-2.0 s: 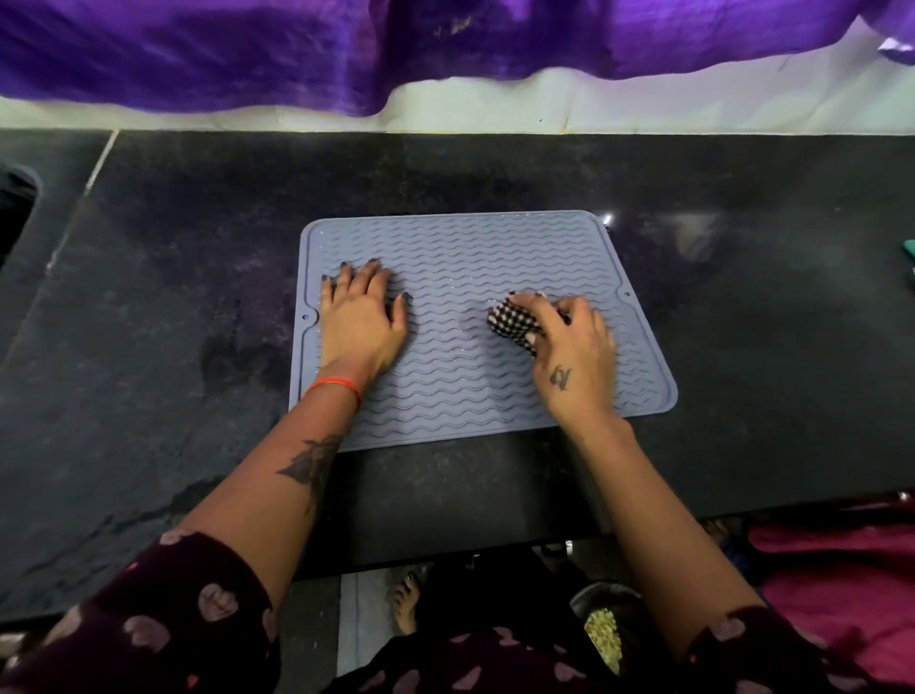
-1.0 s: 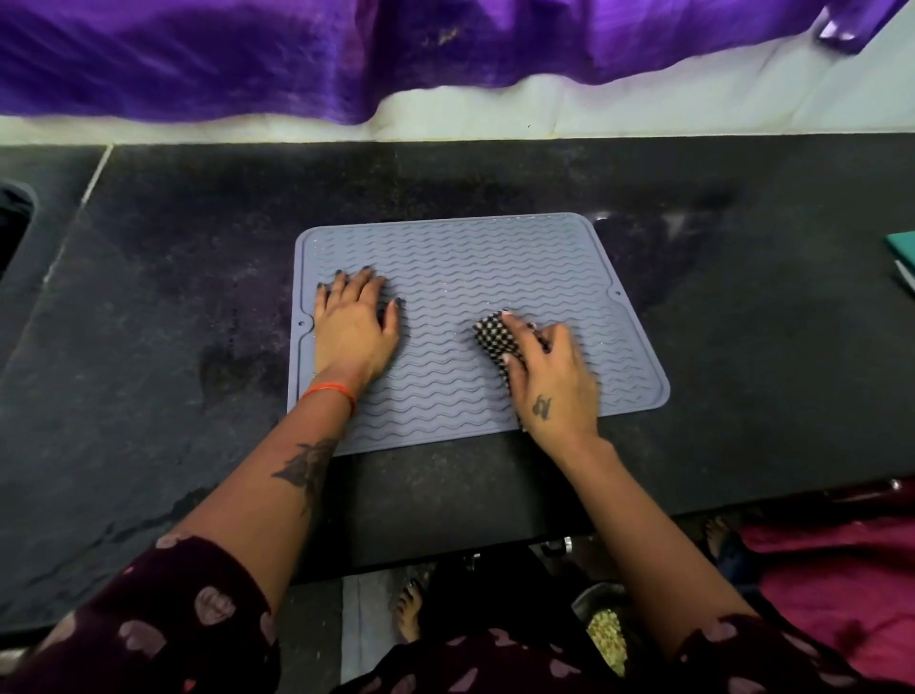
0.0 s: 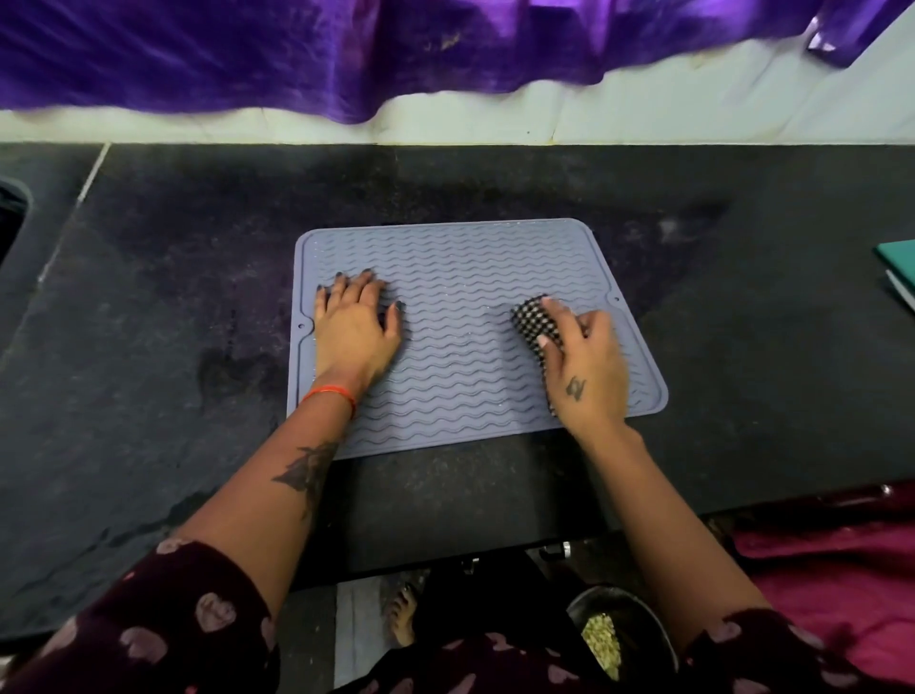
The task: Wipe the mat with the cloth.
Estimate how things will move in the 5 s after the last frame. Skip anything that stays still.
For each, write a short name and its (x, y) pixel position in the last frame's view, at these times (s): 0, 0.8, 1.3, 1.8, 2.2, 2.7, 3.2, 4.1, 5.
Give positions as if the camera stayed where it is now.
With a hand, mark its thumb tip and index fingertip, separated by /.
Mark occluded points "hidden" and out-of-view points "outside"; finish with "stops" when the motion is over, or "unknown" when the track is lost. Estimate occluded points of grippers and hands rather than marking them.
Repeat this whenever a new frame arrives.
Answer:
black and white checkered cloth: (536, 322) (549, 333) (644, 297) (616, 317) (623, 313) (609, 324) (621, 319) (600, 313) (597, 331)
right hand: (545, 342)/(551, 299) (563, 351)/(566, 313) (649, 315)/(688, 271) (622, 351)/(653, 313) (632, 345)/(630, 303) (610, 366)/(606, 321) (614, 367)/(612, 319) (624, 343)/(599, 300) (595, 399)/(583, 350)

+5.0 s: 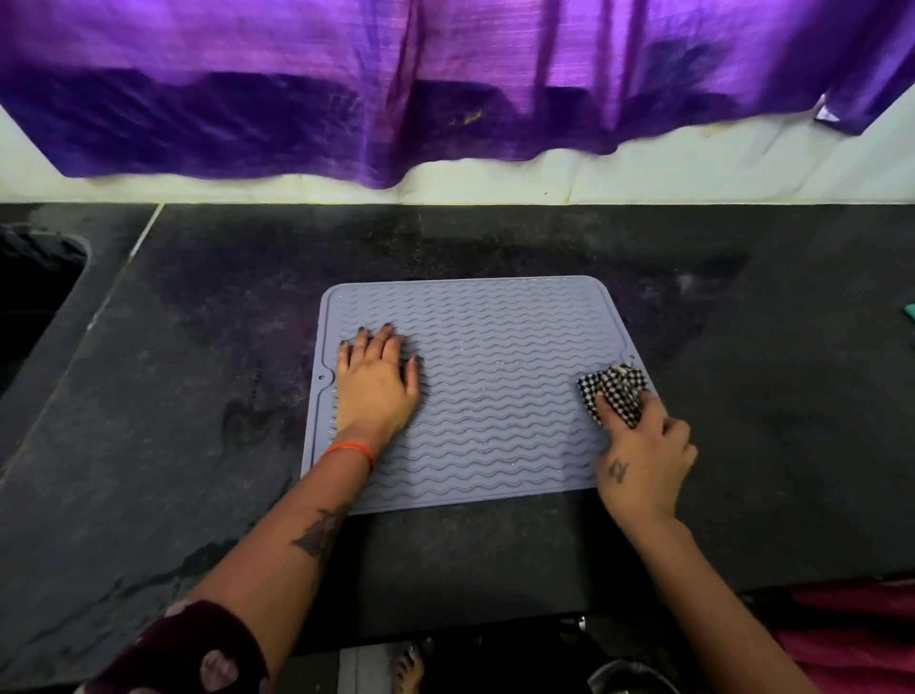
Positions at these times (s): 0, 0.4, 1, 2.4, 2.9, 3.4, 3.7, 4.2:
black and white checkered cloth: (612, 391) (623, 372) (616, 401) (566, 361) (564, 351) (569, 342) (580, 320) (579, 316)
right hand: (610, 460)/(598, 409) (625, 415)/(613, 375) (629, 464)/(603, 419) (584, 392)/(567, 373) (581, 383)/(568, 365) (584, 375)/(576, 353) (598, 347)/(587, 328) (596, 338)/(587, 320)

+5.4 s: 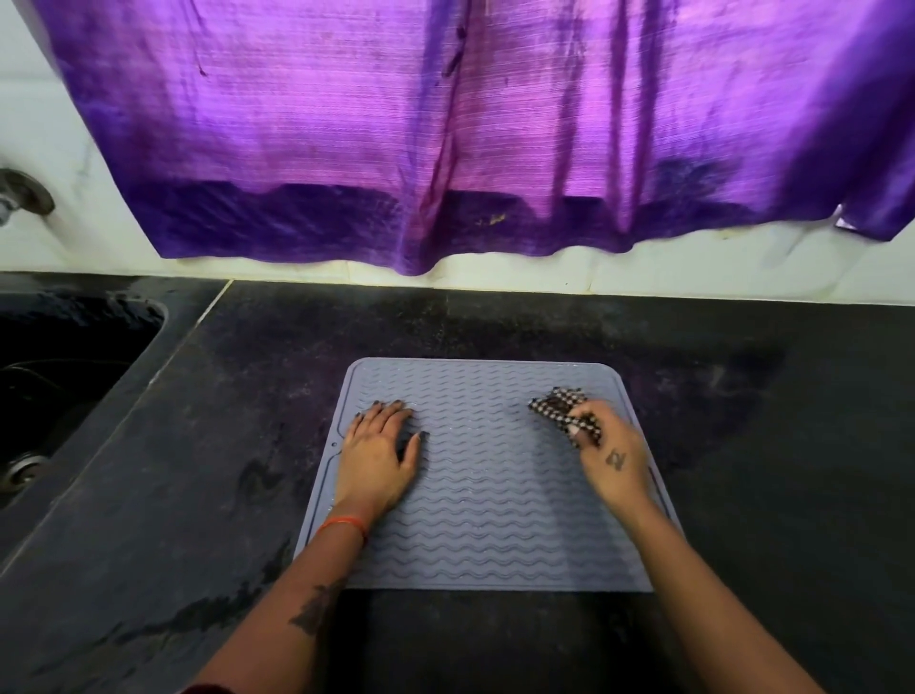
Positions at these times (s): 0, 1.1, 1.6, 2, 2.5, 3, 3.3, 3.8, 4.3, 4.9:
black and white checkered cloth: (563, 409) (538, 425) (568, 412) (586, 396) (590, 393) (585, 371) (557, 386) (588, 375) (599, 373) (598, 374)
left hand: (420, 432)/(408, 408) (367, 435)/(355, 416) (364, 432)/(353, 413) (359, 432)/(346, 416) (359, 430)/(347, 411) (357, 429)/(345, 410) (361, 430)/(347, 407) (362, 428)/(348, 406) (359, 429)/(345, 409) (348, 427)/(335, 414)
right hand: (580, 433)/(572, 414) (551, 451)/(542, 434) (577, 443)/(573, 422) (589, 422)/(590, 411) (598, 422)/(597, 406) (595, 397)/(591, 382) (565, 415)/(562, 395) (587, 407)/(587, 388) (597, 398)/(599, 371) (596, 398)/(634, 366)

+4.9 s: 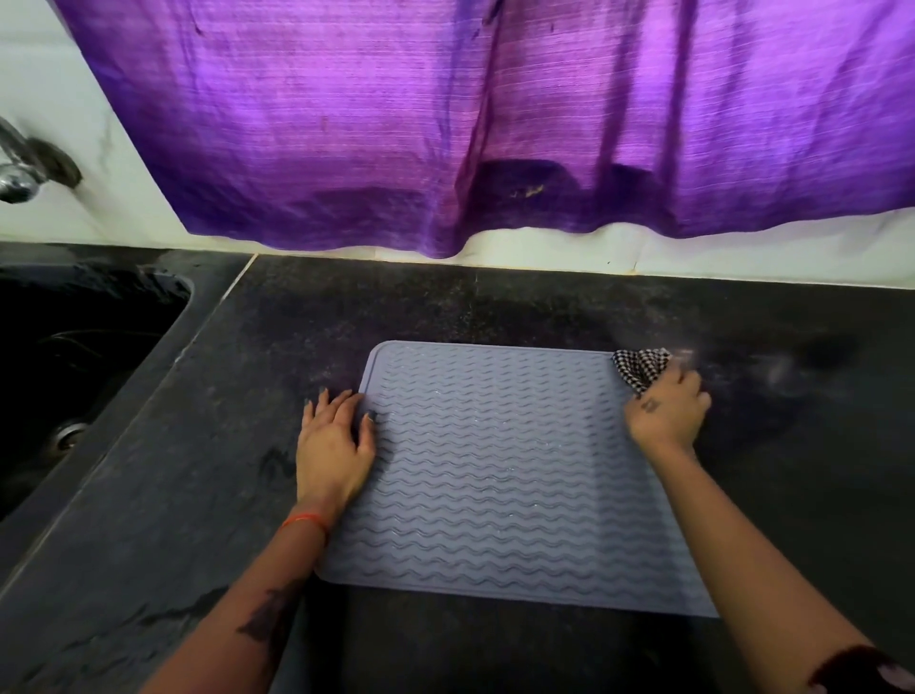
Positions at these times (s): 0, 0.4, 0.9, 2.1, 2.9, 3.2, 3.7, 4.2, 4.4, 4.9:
black and white checkered cloth: (640, 368) (556, 375) (550, 372) (479, 354) (397, 352) (398, 346) (388, 353) (388, 385) (379, 417) (381, 436)
left hand: (368, 417)/(356, 400) (360, 422)/(357, 397) (354, 414)/(352, 397) (348, 412)/(348, 397) (347, 414)/(349, 398) (348, 412)/(349, 398) (348, 415)/(349, 396) (341, 418)/(342, 392) (339, 414)/(342, 391) (343, 409)/(343, 392)
right hand: (637, 394)/(683, 361) (558, 389)/(561, 356) (546, 400)/(575, 370) (461, 391)/(486, 340) (410, 365)/(406, 330) (422, 378)/(392, 335) (420, 376)/(385, 342) (425, 404)/(385, 370) (418, 437)/(370, 408) (426, 460)/(377, 428)

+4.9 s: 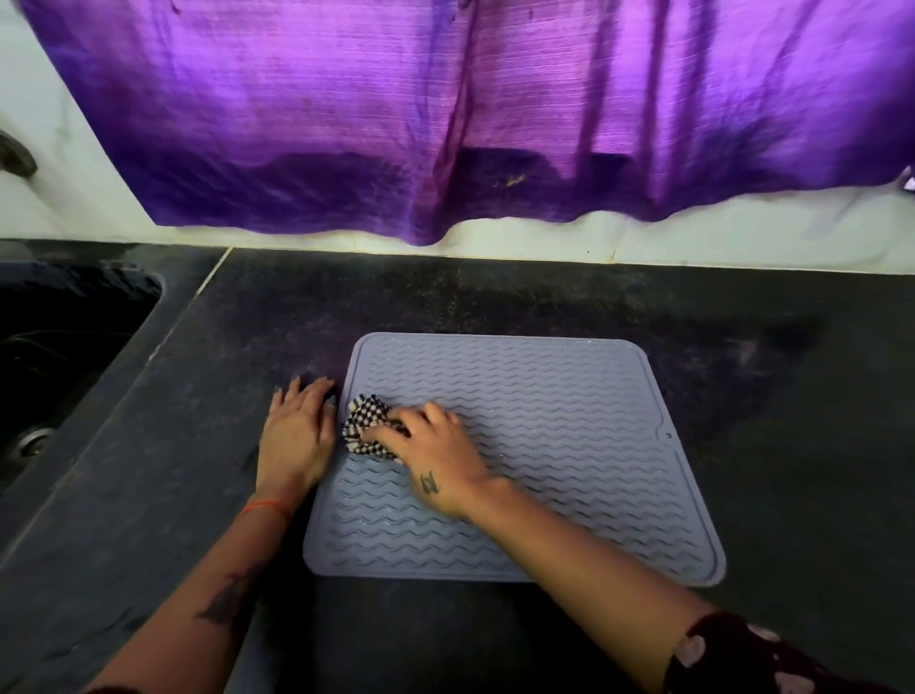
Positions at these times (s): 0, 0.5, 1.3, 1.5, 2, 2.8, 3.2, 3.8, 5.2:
black and white checkered cloth: (370, 426) (359, 436) (348, 540) (347, 526) (431, 560) (505, 377) (413, 326) (392, 338) (373, 404)
right hand: (417, 449)/(366, 419) (399, 461)/(350, 433) (407, 549)/(346, 549) (399, 523)/(339, 511) (488, 530)/(418, 535) (491, 381)/(495, 350) (404, 339)/(415, 303) (415, 344)/(380, 315) (396, 422)/(351, 400)

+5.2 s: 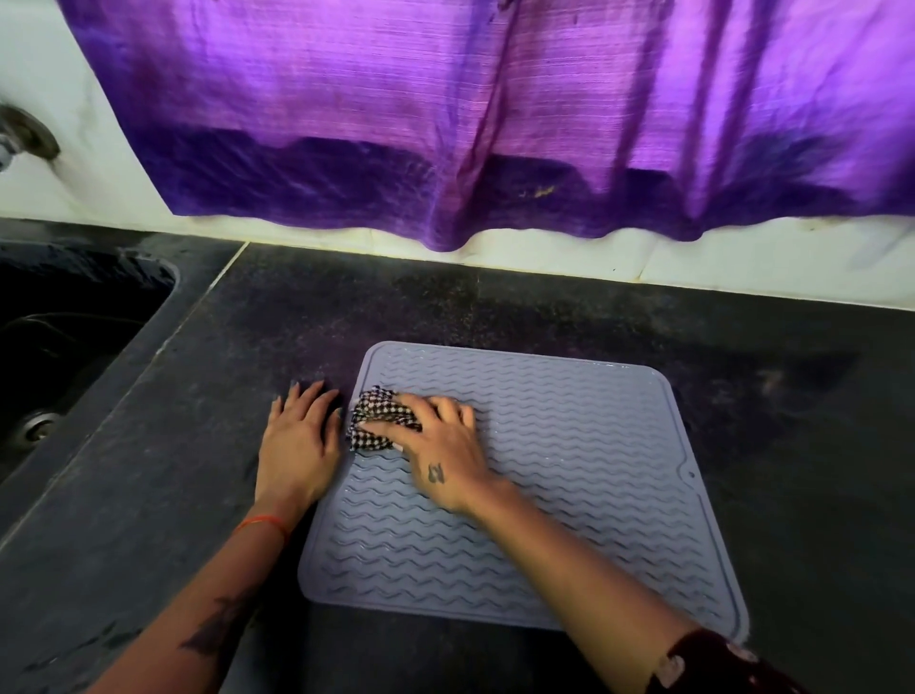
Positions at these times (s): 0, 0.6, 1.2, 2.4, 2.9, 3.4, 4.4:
black and white checkered cloth: (380, 419) (376, 438) (365, 486) (360, 578) (436, 582) (472, 533) (488, 435)
right hand: (403, 439)/(358, 414) (396, 451)/(354, 429) (394, 508)/(344, 485) (379, 606)/(335, 584) (456, 623)/(414, 585) (502, 564)/(457, 540) (532, 464)/(483, 442)

